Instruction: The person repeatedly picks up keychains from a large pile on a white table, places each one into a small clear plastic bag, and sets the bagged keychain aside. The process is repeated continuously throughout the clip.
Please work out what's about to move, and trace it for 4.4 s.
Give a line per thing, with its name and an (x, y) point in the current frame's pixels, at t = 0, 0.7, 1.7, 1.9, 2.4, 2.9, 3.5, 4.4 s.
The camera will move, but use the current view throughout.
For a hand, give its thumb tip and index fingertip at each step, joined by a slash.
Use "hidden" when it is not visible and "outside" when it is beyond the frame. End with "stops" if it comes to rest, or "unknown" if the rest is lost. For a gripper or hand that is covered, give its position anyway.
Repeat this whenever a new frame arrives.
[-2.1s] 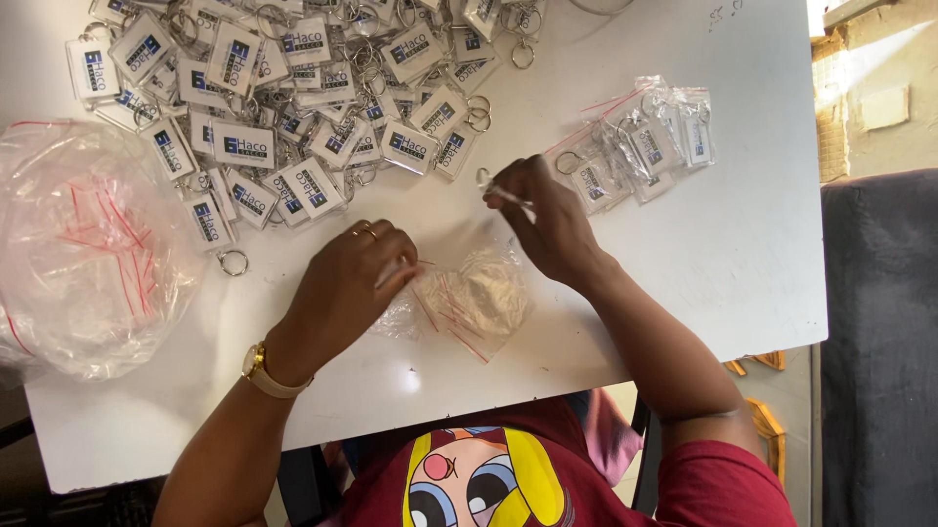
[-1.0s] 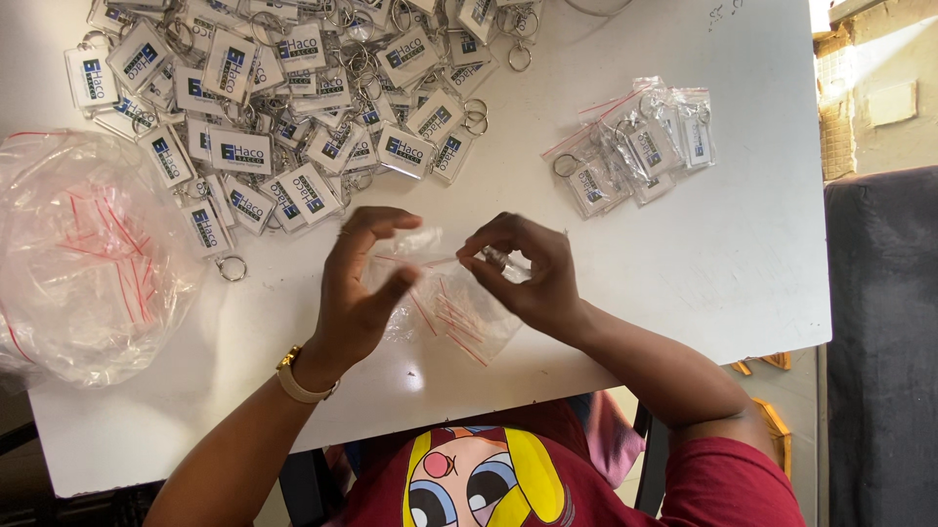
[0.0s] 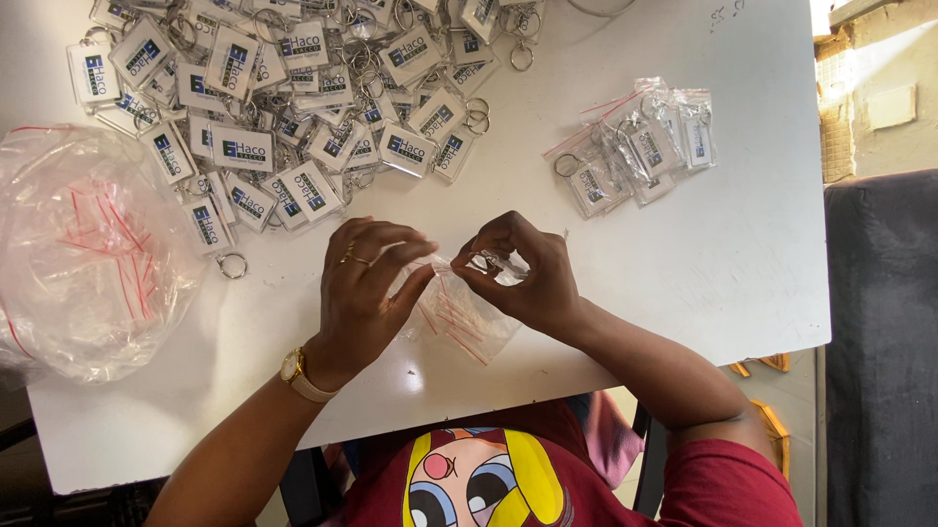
clear acrylic Haco keychain: (501, 265) (505, 257) (478, 292) (444, 305) (437, 293) (446, 296) (445, 275) (431, 276)
small clear zip bag: (435, 265) (433, 257) (415, 248) (410, 252) (421, 242) (420, 250) (429, 265) (426, 267)
left hand: (436, 261)/(434, 249) (435, 276)/(431, 285) (405, 263)/(397, 275) (401, 263)/(392, 277) (408, 264)/(403, 275) (415, 264)/(394, 282) (432, 276)/(419, 289) (436, 280)/(422, 293)
right hand: (457, 266)/(471, 248) (464, 251)/(482, 235) (466, 273)/(466, 238) (456, 307)/(449, 268) (459, 310)/(470, 318) (466, 314)/(481, 324) (463, 279)/(476, 286) (458, 285)/(459, 290)

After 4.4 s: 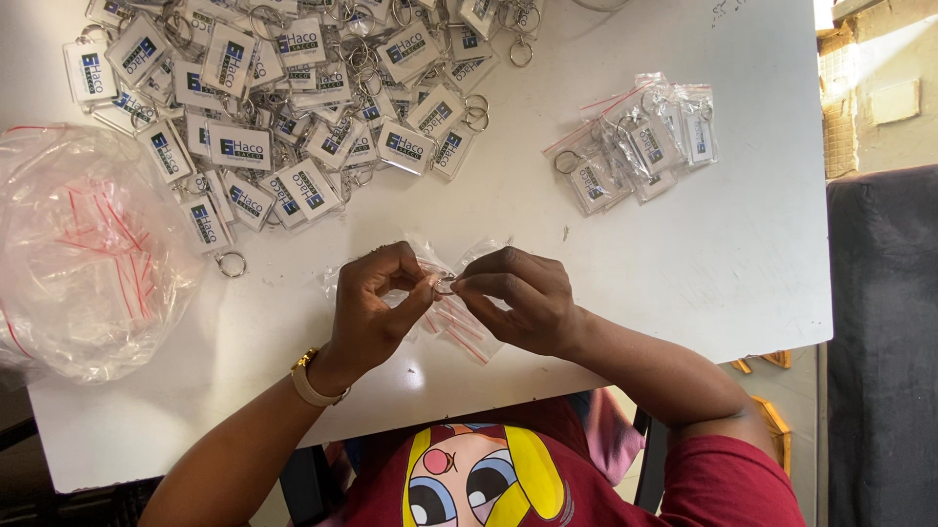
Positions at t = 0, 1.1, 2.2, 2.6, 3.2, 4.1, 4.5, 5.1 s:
clear acrylic Haco keychain: (431, 274) (433, 271) (452, 275) (462, 274) (456, 280) (455, 279) (454, 266) (659, 149)
small clear zip bag: (427, 265) (430, 267) (452, 275) (462, 274) (456, 280) (455, 279) (454, 266) (662, 133)
left hand: (436, 278)/(422, 292) (424, 277)/(417, 285) (453, 280)/(458, 268) (447, 277)/(452, 274) (445, 283)/(445, 285) (441, 282)/(435, 286) (424, 266)/(426, 268) (335, 211)/(286, 167)
right hand: (458, 283)/(460, 288) (454, 287)/(460, 283) (469, 273)/(477, 270) (481, 263)/(483, 264) (466, 273)/(472, 271) (473, 276)/(478, 272) (485, 261)/(490, 255) (701, 90)/(703, 98)

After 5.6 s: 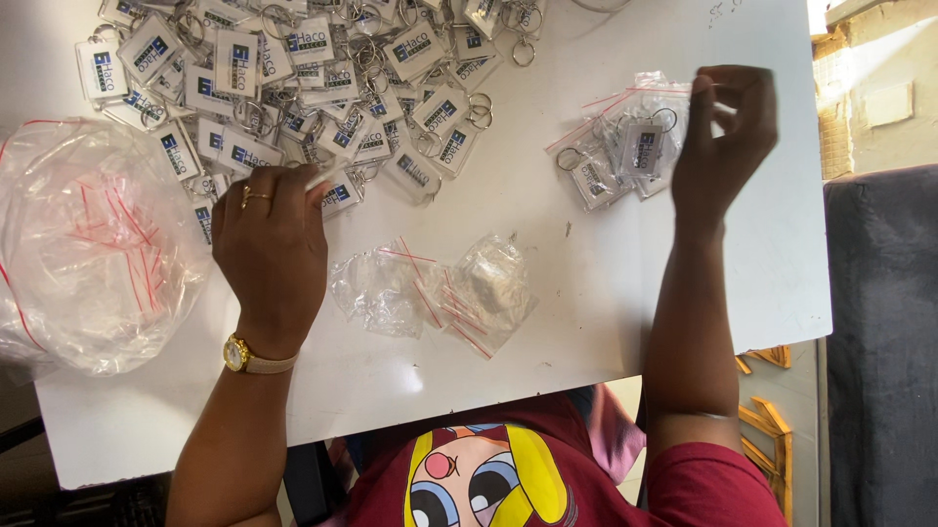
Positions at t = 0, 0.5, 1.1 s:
small bunch of Haco keychains: (317, 179) (437, 244) (507, 224)
clear acrylic Haco keychain: (413, 173) (399, 197) (399, 197)
left hand: (324, 178)/(311, 169) (435, 257)/(431, 232) (422, 288)/(399, 230)
right hand: (705, 73)/(703, 80) (444, 284)/(445, 222) (522, 197)/(492, 223)

